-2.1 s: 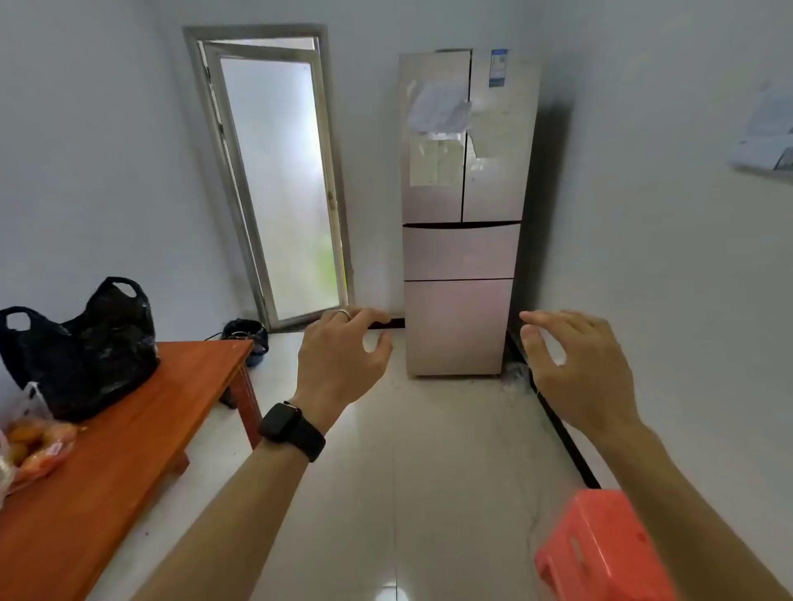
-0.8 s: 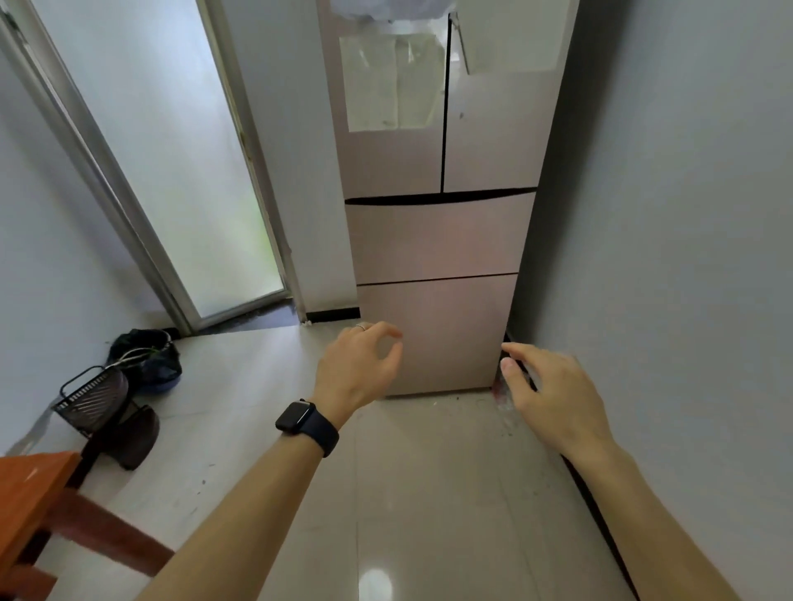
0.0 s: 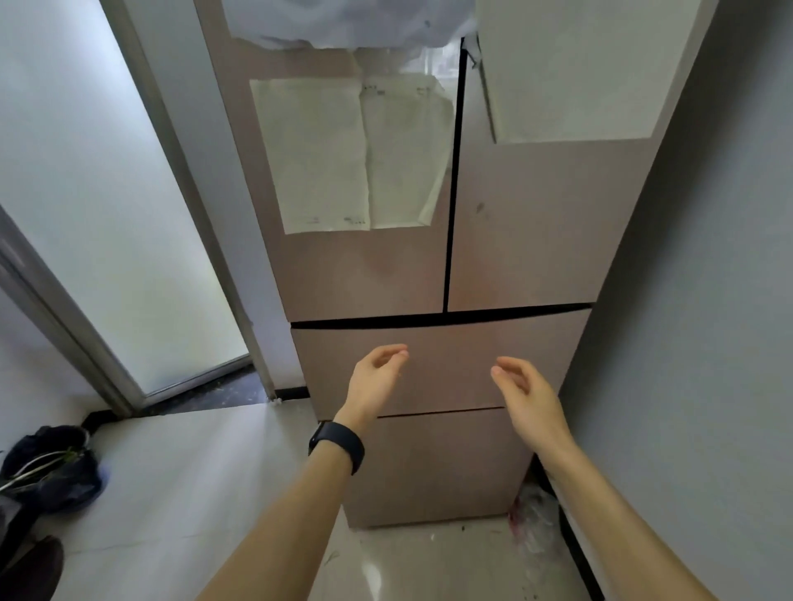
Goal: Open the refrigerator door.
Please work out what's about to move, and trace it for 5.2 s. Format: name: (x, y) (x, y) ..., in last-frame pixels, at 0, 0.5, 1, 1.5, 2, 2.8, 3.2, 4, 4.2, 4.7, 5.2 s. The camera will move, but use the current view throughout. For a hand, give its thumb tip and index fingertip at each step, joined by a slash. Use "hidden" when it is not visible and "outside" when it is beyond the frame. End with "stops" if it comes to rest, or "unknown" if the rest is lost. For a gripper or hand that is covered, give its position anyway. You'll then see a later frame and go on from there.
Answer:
left upper refrigerator door: (351, 161) (351, 161) (336, 166) (336, 180) (342, 190) (354, 168) (246, 208) (233, 167) (233, 164) (284, 306) (284, 306)
right upper refrigerator door: (558, 155) (558, 155) (551, 168) (577, 170) (580, 182) (497, 328) (497, 328) (497, 328) (497, 328) (497, 328) (585, 87)
left hand: (404, 352)/(409, 349) (388, 285)/(397, 315) (391, 282)/(403, 303) (387, 306)/(402, 328) (362, 336)/(375, 354) (391, 299)/(331, 236) (202, 342)/(148, 309) (69, 309)/(47, 278) (77, 311)/(47, 281) (405, 289)/(398, 253) (498, 201)/(487, 193)
right hand: (494, 369)/(493, 359) (512, 281)/(490, 313) (515, 274)/(480, 305) (528, 295)/(493, 316) (552, 314)/(519, 335) (422, 301)/(442, 271) (293, 378)/(318, 321) (179, 380)/(153, 332) (179, 388)/(150, 336) (500, 307)/(517, 269) (533, 246)/(596, 179)

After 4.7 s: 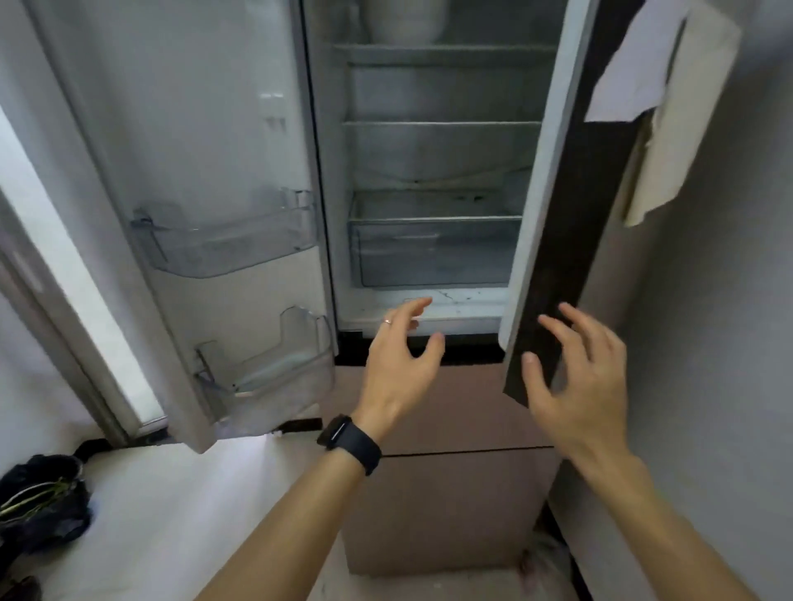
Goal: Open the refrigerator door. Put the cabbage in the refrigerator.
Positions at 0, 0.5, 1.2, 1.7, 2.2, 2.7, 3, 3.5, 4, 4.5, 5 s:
right upper refrigerator door: (601, 192) (630, 132) (782, 161) outside outside outside outside hidden hidden hidden hidden
left hand: (440, 333)/(433, 298) (521, 251)/(509, 242) (672, 306)/(667, 296) (767, 330)/(765, 295) outside/(790, 297) (761, 366)/(757, 332) (530, 429)/(527, 407) outside unknown
right hand: (531, 353)/(546, 317) (559, 295)/(618, 238) (722, 343)/outside outside outside outside (593, 455)/(580, 436) outside unknown

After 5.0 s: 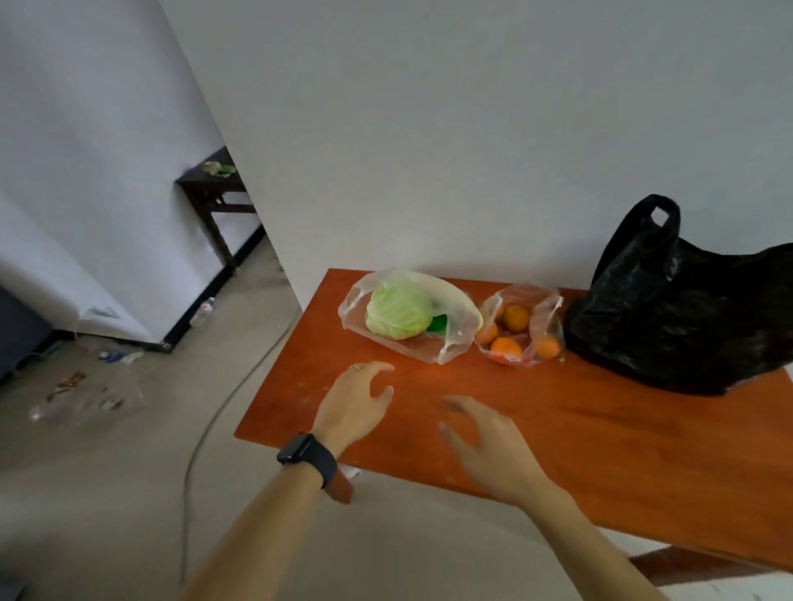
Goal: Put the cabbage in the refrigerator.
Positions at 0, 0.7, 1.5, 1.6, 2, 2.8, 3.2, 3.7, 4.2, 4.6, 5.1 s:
green cabbage: (399, 310) (399, 310) (399, 310) (399, 310) (400, 309) (403, 300) (414, 262) (508, 235) outside hidden hidden
left hand: (393, 384)/(395, 362) (382, 287)/(385, 273) (379, 275)/(379, 282) (378, 273)/(380, 280) (389, 270)/(381, 277) (403, 266)/(390, 260) (408, 234)/(403, 222) (495, 216)/(498, 188) outside unknown
right hand: (438, 422)/(440, 392) (417, 297)/(431, 291) (430, 310)/(443, 291) (426, 307)/(432, 293) (426, 290)/(431, 305) (417, 283)/(431, 298) (420, 249)/(448, 249) (507, 230)/(561, 222) outside unknown

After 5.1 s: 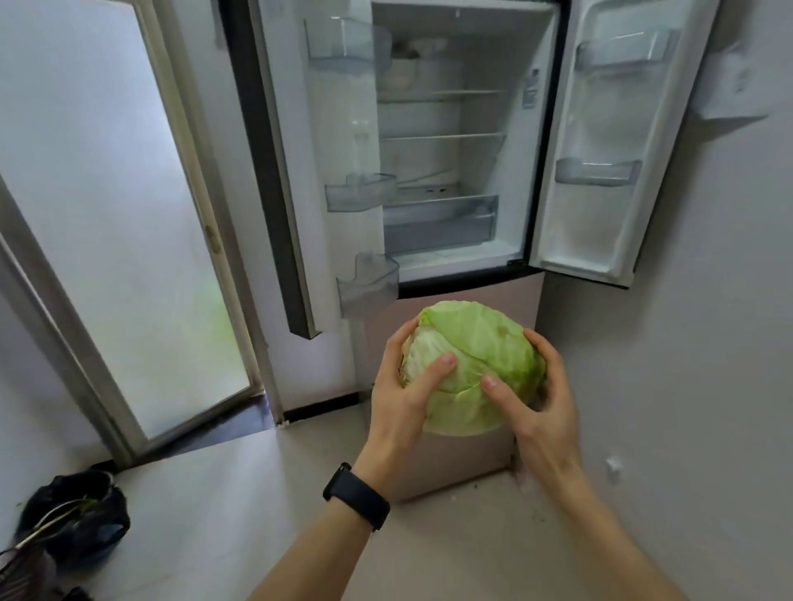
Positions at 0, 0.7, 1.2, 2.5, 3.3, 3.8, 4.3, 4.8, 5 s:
green cabbage: (471, 367) (521, 225) (465, 187) (411, 169) (415, 167) (407, 169) (387, 164) (376, 167) (377, 167)
left hand: (453, 358)/(426, 317) (512, 220)/(491, 204) (457, 183)/(440, 172) (416, 165)/(394, 149) (421, 188)/(411, 157) (420, 185)/(399, 154) (398, 181)/(376, 149) (389, 186)/(367, 153) (388, 185)/(368, 153)
right hand: (487, 380)/(522, 330) (530, 229)/(543, 208) (471, 189)/(480, 173) (419, 166)/(422, 162) (424, 196)/(427, 192) (416, 165)/(413, 172) (394, 159)/(391, 167) (385, 165)/(384, 171) (385, 164)/(384, 171)

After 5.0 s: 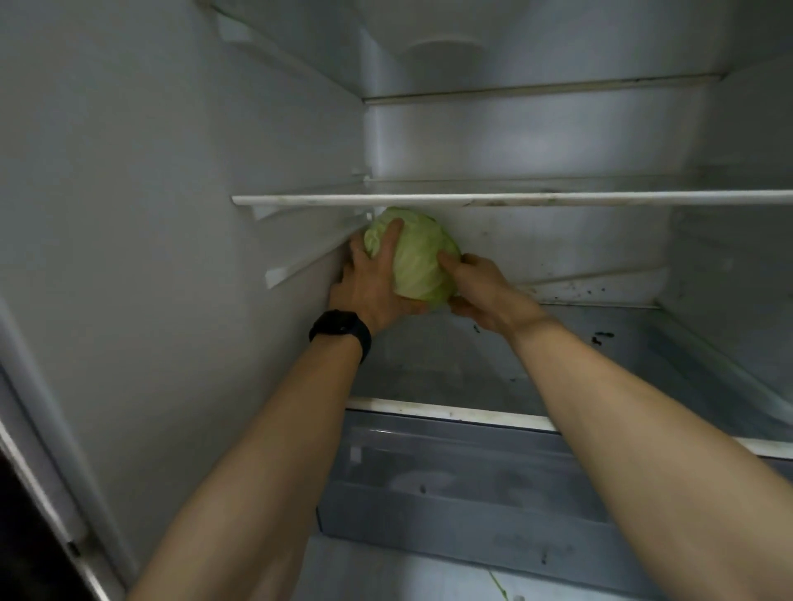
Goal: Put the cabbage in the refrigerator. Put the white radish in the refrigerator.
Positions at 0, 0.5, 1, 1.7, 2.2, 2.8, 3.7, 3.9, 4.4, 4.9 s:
green cabbage: (413, 258) (406, 264) (397, 278) (397, 278) hidden hidden hidden hidden hidden hidden
left hand: (435, 308)/(396, 221) (422, 308)/(409, 259) (423, 448)/(427, 380) unknown
right hand: (437, 253)/(441, 264) (448, 292)/(443, 264) (621, 579)/(581, 496) unknown

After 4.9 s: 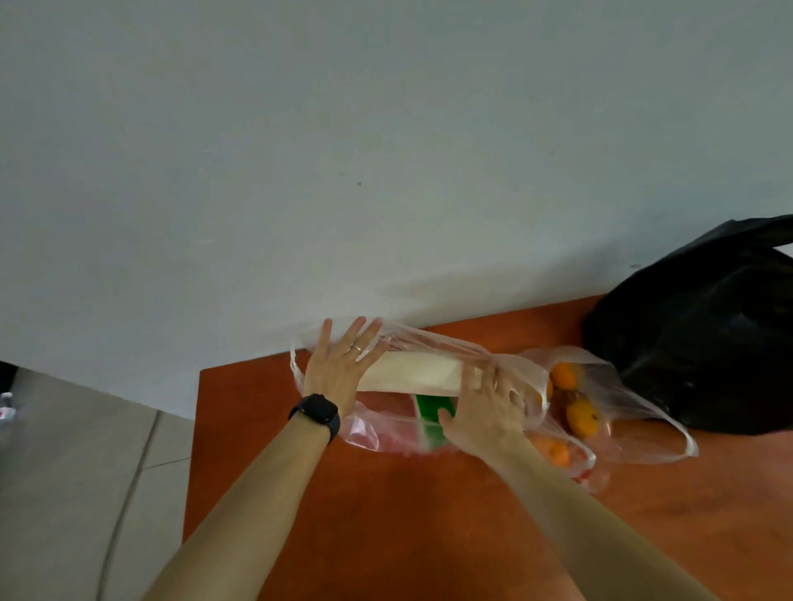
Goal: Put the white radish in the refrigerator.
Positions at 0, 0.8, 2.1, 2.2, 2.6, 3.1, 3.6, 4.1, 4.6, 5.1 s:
white radish: (428, 374) (411, 369) (385, 359) (386, 365) (401, 384) (415, 403) (422, 396) (414, 398) (441, 396) (492, 368)
clear plastic bag with green label: (415, 397) (395, 399) (411, 397) (416, 399) (411, 421) (419, 435) (423, 424) (426, 424) (416, 430) (422, 423)
left hand: (343, 373)/(388, 330) (328, 395)/(334, 333) (315, 340)/(313, 341) (322, 344)/(316, 342) (348, 344)/(326, 356) (320, 395)/(329, 400) (328, 373)/(336, 361) (306, 381)/(322, 374) (334, 383)/(322, 356) (333, 410)/(334, 373)
right hand: (442, 408)/(472, 360) (409, 393)/(392, 344) (350, 379)/(369, 339) (358, 385)/(377, 344) (402, 396)/(391, 357) (386, 429)/(383, 372) (377, 409)/(397, 359) (360, 420)/(384, 364) (387, 387)/(411, 346) (458, 340)/(496, 293)

